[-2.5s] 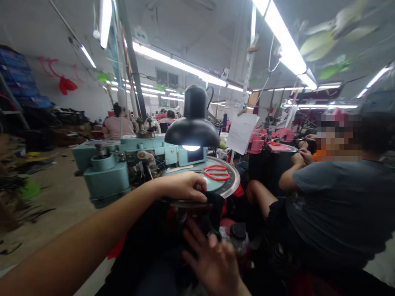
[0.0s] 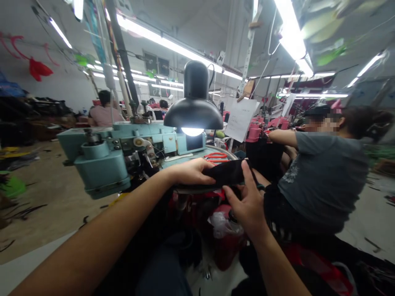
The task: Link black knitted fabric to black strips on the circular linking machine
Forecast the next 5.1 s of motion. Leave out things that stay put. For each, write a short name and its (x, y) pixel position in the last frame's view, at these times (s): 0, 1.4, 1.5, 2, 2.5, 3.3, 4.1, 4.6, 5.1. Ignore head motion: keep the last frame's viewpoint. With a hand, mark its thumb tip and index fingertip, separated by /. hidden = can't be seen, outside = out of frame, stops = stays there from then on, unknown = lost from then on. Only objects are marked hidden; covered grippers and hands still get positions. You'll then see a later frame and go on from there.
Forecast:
black knitted fabric: (223, 174) (231, 177) (234, 179) (228, 177) (236, 183) (237, 174) (240, 178) (229, 172) (235, 172)
left hand: (214, 184)/(219, 183) (216, 182)/(217, 181) (219, 183)/(217, 183) (213, 179)/(220, 178) (220, 185)/(217, 186) (226, 181)/(227, 179) (227, 184)/(221, 184) (222, 181)/(224, 178) unknown
right hand: (227, 188)/(245, 162) (243, 186)/(259, 162) (246, 189)/(262, 166) (237, 186)/(254, 167) (249, 193)/(270, 169) (245, 181)/(260, 159) (253, 187)/(268, 164) (236, 184)/(249, 160) (243, 179)/(258, 158)

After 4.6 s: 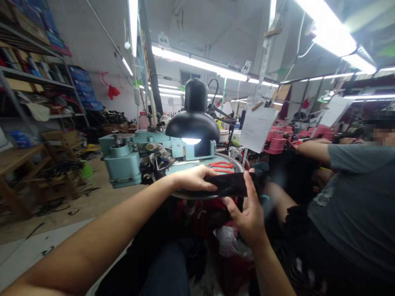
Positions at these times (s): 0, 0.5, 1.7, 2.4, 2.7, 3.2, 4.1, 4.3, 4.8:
black knitted fabric: (226, 184) (232, 185) (237, 180) (235, 185) (230, 182) (221, 181) (230, 182) (231, 182) (223, 182)
right hand: (231, 197)/(248, 174) (240, 194)/(260, 173) (244, 191)/(264, 170) (244, 193)/(262, 171) (236, 199)/(239, 182) (224, 195)/(219, 198) (242, 222)/(230, 226) (260, 202)/(250, 183) (230, 194)/(227, 176)

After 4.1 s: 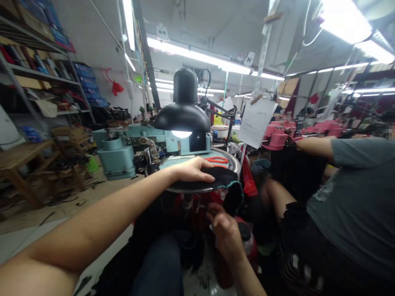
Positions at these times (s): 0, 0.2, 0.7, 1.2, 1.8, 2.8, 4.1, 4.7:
black knitted fabric: (221, 178) (221, 177) (214, 177) (224, 175) (228, 178) (234, 181) (235, 178) (231, 173)
left hand: (215, 182)/(223, 176) (216, 182)/(226, 172) (211, 189)/(214, 181) (214, 186)/(217, 182) (219, 185)/(224, 181) (223, 184)/(225, 183) (225, 182)/(225, 180) (222, 180)/(225, 178)
right hand: (229, 218)/(218, 221) (249, 198)/(241, 179) (219, 190)/(217, 171) (230, 185)/(249, 163) (238, 189)/(258, 165) (244, 191)/(262, 167) (245, 187)/(264, 168) (237, 182)/(255, 160)

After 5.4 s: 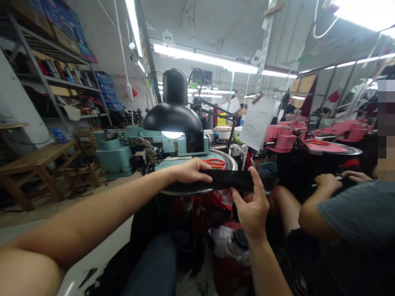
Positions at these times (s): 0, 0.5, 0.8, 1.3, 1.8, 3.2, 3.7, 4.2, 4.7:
black knitted fabric: (225, 179) (233, 181) (231, 178) (234, 176) (229, 170) (227, 170) (236, 169) (239, 168) (233, 166)
left hand: (214, 182)/(218, 181) (219, 184)/(220, 182) (217, 180)/(221, 178) (226, 182)/(223, 181) (227, 177)/(227, 176) (228, 174)/(230, 174) (231, 174)/(228, 174) (236, 174)/(232, 174) (234, 171)/(231, 171)
right hand: (233, 188)/(251, 169) (242, 190)/(263, 167) (240, 185)/(259, 167) (243, 183)/(261, 162) (233, 178)/(243, 157) (234, 176)/(236, 159) (247, 176)/(258, 159) (249, 174)/(258, 157) (240, 171)/(244, 156)

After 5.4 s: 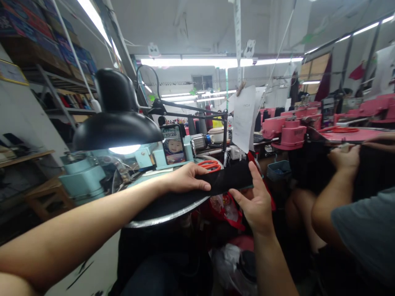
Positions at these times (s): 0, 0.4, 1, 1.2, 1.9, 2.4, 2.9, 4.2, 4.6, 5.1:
black knitted fabric: (220, 180) (218, 181) (219, 185) (213, 181) (218, 182) (217, 180) (222, 176) (214, 167) (222, 169) (225, 169)
left hand: (215, 190)/(213, 189) (213, 188)/(209, 189) (209, 194)/(207, 195) (207, 191)/(208, 190) (212, 191)/(211, 192) (211, 190)/(210, 189) (217, 185)/(211, 187) (218, 180)/(212, 180) (220, 179)/(215, 181) (222, 178)/(217, 180)
right hand: (231, 189)/(250, 164) (229, 189)/(243, 166) (233, 194)/(252, 168) (222, 191)/(237, 166) (231, 190)/(248, 163) (229, 188)/(246, 164) (234, 182)/(248, 157) (223, 166)/(222, 146) (234, 174)/(246, 155) (234, 174)/(244, 149)

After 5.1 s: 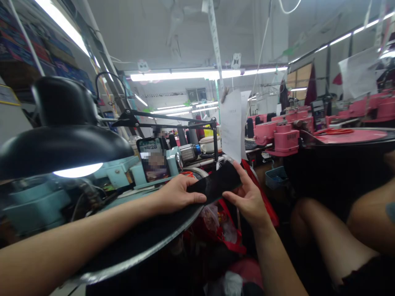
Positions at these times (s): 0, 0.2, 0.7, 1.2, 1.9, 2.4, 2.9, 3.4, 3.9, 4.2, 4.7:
black knitted fabric: (211, 186) (208, 183) (209, 186) (202, 185) (208, 181) (208, 180) (211, 177) (208, 176) (205, 176) (207, 174) (203, 177)
left hand: (207, 199)/(202, 201) (205, 197)/(202, 198) (206, 201)/(197, 202) (205, 193)/(202, 196) (207, 193)/(206, 194) (206, 190)/(205, 192) (208, 189)/(205, 191) (209, 187)/(207, 189) (209, 184)/(207, 187) (209, 184)/(205, 188) (208, 187)/(204, 190)
right hand: (222, 192)/(233, 161) (217, 190)/(225, 163) (223, 191)/(233, 162) (213, 187)/(211, 170) (219, 185)/(227, 161) (216, 183)/(223, 162) (221, 184)/(227, 161) (217, 181)/(220, 160) (215, 178)/(216, 162) (216, 178)/(219, 160) (213, 181)/(212, 163)

